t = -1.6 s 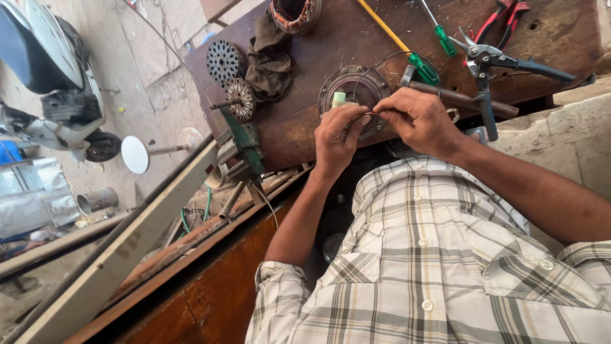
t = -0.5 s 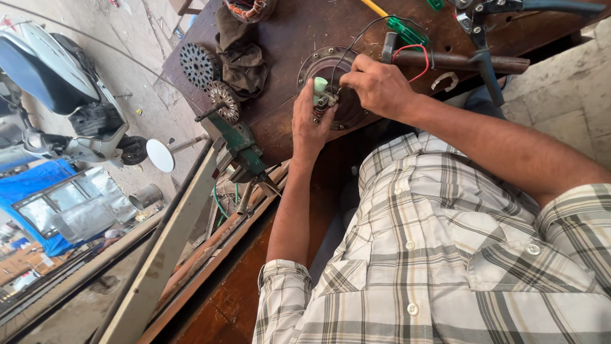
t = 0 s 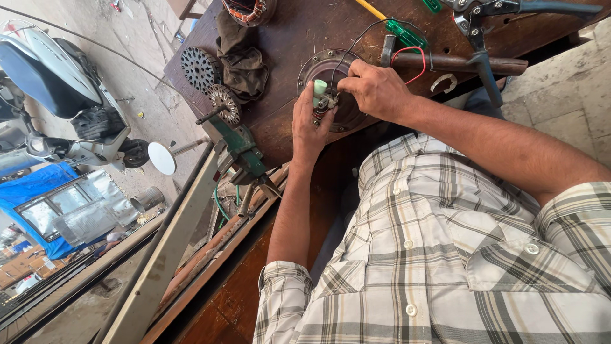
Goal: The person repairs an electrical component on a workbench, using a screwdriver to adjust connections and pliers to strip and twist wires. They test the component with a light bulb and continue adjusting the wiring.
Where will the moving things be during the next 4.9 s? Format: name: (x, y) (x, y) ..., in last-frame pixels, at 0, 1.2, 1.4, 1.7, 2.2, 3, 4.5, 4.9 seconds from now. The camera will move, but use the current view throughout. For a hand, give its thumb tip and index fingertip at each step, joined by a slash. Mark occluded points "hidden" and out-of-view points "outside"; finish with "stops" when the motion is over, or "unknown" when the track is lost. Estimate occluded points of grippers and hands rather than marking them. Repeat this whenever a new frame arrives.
red and black wire leads: (382, 23) (380, 25) (380, 25) (377, 19) (379, 27) (385, 23) hidden (369, 59)
left hand: (334, 110)/(310, 82) (345, 105)/(312, 80) (345, 106)/(314, 81) (346, 106)/(313, 79) (347, 108)/(336, 80) (335, 93)/(325, 69) (330, 90)/(331, 75) (318, 93)/(316, 87)
right hand: (348, 88)/(342, 88) (348, 90)/(339, 92) (352, 89)/(340, 92) (348, 94)/(341, 96) (353, 91)/(345, 92) (353, 92)/(347, 85) (329, 93)/(329, 83) (329, 94)/(321, 89)

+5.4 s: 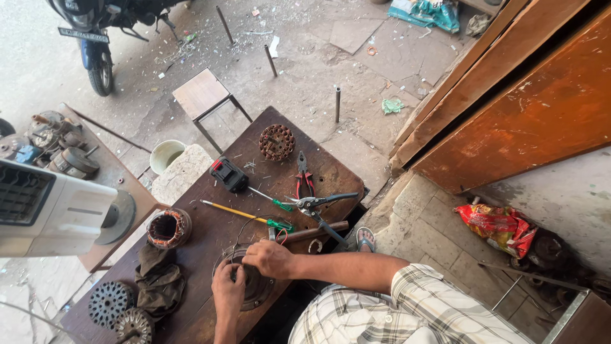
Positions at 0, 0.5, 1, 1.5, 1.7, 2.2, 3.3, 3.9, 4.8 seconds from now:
red and black wire leads: (263, 227) (267, 226) (272, 225) (265, 222) (262, 217) (259, 215) (261, 218) (259, 220) (263, 232)
small green-handled screwdriver: (273, 200) (273, 200) (290, 200) (303, 227) (310, 242) (307, 247) (303, 250) (296, 247) (286, 259)
left hand: (241, 266)/(238, 264) (248, 257)/(246, 257) (248, 258)/(247, 257) (244, 257)/(243, 257) (241, 256)/(240, 256) (239, 256)/(239, 255) (240, 258)/(241, 258) (239, 260)/(240, 260) (252, 259)/(251, 260)
right hand: (254, 261)/(247, 261) (285, 236)/(281, 233) (296, 219)/(291, 209) (298, 208)/(298, 208) (305, 249)/(298, 241) (301, 259)/(296, 255) (297, 257)/(293, 253) (291, 247)/(286, 236) (297, 244)/(294, 234)

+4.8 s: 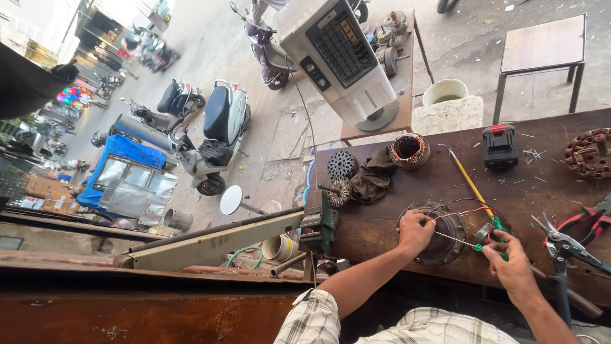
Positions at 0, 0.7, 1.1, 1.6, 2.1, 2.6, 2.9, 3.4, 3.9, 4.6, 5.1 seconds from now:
red and black wire leads: (463, 208) (469, 212) (468, 211) (477, 209) (486, 206) (488, 206) (489, 205) (491, 205) (490, 205) stops
small green-handled screwdriver: (475, 247) (476, 249) (474, 249) (471, 246) (471, 247) (473, 247) (474, 245) (475, 245) (475, 245) (469, 246) (465, 257)
left hand: (434, 219)/(431, 219) (435, 224)/(434, 226) (434, 223)/(432, 225) (429, 220)/(425, 220) (429, 218)/(427, 219) (430, 219)/(429, 219) (430, 218)/(429, 218) (432, 217)/(430, 218) (432, 217)/(431, 217) (429, 235)/(417, 199) (430, 233)/(423, 198)
right hand: (486, 246)/(490, 235) (489, 247)/(490, 241) (485, 251)/(488, 240) (483, 247)/(481, 240) (483, 247)/(484, 242) (487, 243)/(485, 239) (487, 241)/(484, 239) (491, 242)/(488, 238) (489, 240)/(487, 239) (471, 255)/(475, 244) (468, 252)/(462, 261)

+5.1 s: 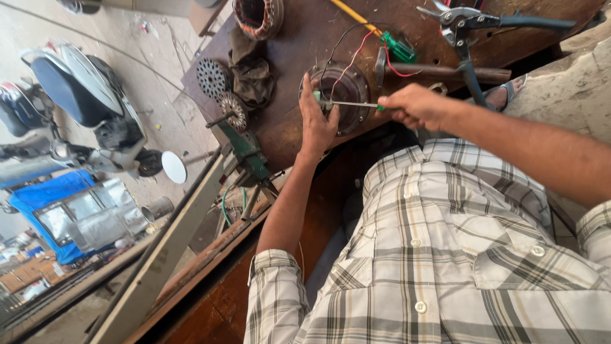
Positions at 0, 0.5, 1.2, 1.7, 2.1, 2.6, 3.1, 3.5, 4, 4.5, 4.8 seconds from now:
red and black wire leads: (363, 42) (363, 42) (363, 42) (363, 42) (363, 42) (363, 42) (351, 64) (345, 61) (360, 9) (302, 4) (287, 31)
small green-handled screwdriver: (377, 106) (363, 100) (363, 96) (359, 100) (357, 98) (370, 109) (391, 81) (403, 66) (379, 75) stops
left hand: (334, 105)/(302, 74) (334, 106)/(305, 74) (330, 104)/(302, 73) (330, 106)/(310, 74) (331, 108)/(312, 76) (351, 105)/(324, 80) (348, 83)/(337, 63) (350, 75)/(337, 54) (356, 21)/(362, 6) (314, 6)/outside (316, 18)/outside
right hand: (377, 99)/(377, 111) (369, 112)/(364, 105) (368, 114)/(355, 105) (362, 115)/(352, 105) (364, 111)/(351, 103) (405, 96)/(403, 88) (445, 59)/(450, 52) (445, 49)/(454, 36) (434, 73)/(443, 44) (438, 67)/(447, 46) (427, 69)/(430, 53)

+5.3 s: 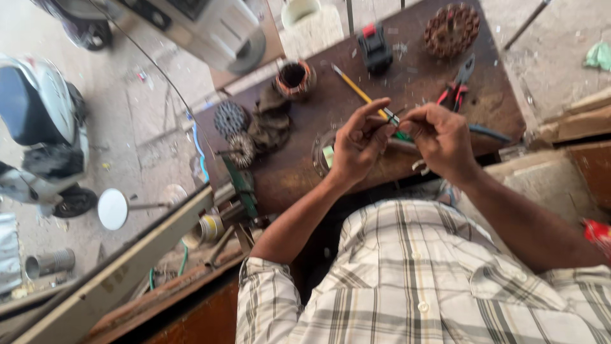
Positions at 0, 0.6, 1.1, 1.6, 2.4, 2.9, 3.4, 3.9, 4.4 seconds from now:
red and black wire leads: (393, 121) (348, 160) (357, 149) (357, 135) (361, 132) (362, 131) (370, 131) (372, 134) (370, 144)
dark-handled metal snips: (477, 131) (477, 131) (444, 138) (405, 153) (409, 151) (410, 153) (410, 152) (414, 154) (416, 156)
left hand: (390, 130)/(386, 100) (347, 142)/(347, 142) (359, 132)/(363, 126) (362, 132)/(365, 126) (363, 131)/(366, 123) (370, 135)/(373, 129) (373, 139)/(376, 134) (375, 140)/(379, 136) (376, 147)/(380, 152)
right hand: (403, 124)/(406, 121) (438, 167)/(460, 110) (442, 179)/(436, 140) (422, 198)/(414, 142) (423, 194)/(417, 143) (425, 193)/(418, 143) (428, 189)/(420, 145) (430, 192)/(424, 149) (443, 188)/(425, 151)

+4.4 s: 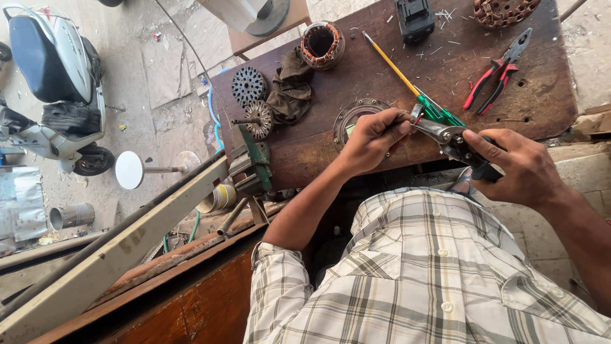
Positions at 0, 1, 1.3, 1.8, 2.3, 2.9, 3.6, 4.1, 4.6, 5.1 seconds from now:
red and black wire leads: (409, 121) (411, 105) (411, 107) (413, 107) (415, 109) (424, 108) (421, 88) (426, 91) (421, 91) (416, 95)
dark-handled metal snips: (453, 139) (449, 136) (445, 136) (444, 138) (443, 142) (473, 128) (451, 140) (456, 139) stops
left hand: (409, 125)/(412, 131) (401, 113)/(408, 104) (405, 116)/(410, 108) (411, 116)/(411, 108) (432, 136)/(398, 134) (437, 131)/(405, 138) (420, 111)/(418, 101) (422, 113)/(427, 101) (421, 112)/(426, 98) (421, 113)/(422, 103)
right hand: (473, 177)/(464, 134) (463, 185)/(464, 129) (461, 182)/(460, 130) (458, 188)/(458, 132) (460, 193)/(456, 138) (465, 182)/(486, 122) (457, 190)/(469, 135) (461, 191)/(468, 132) (459, 184)/(470, 132) (460, 187)/(474, 132)

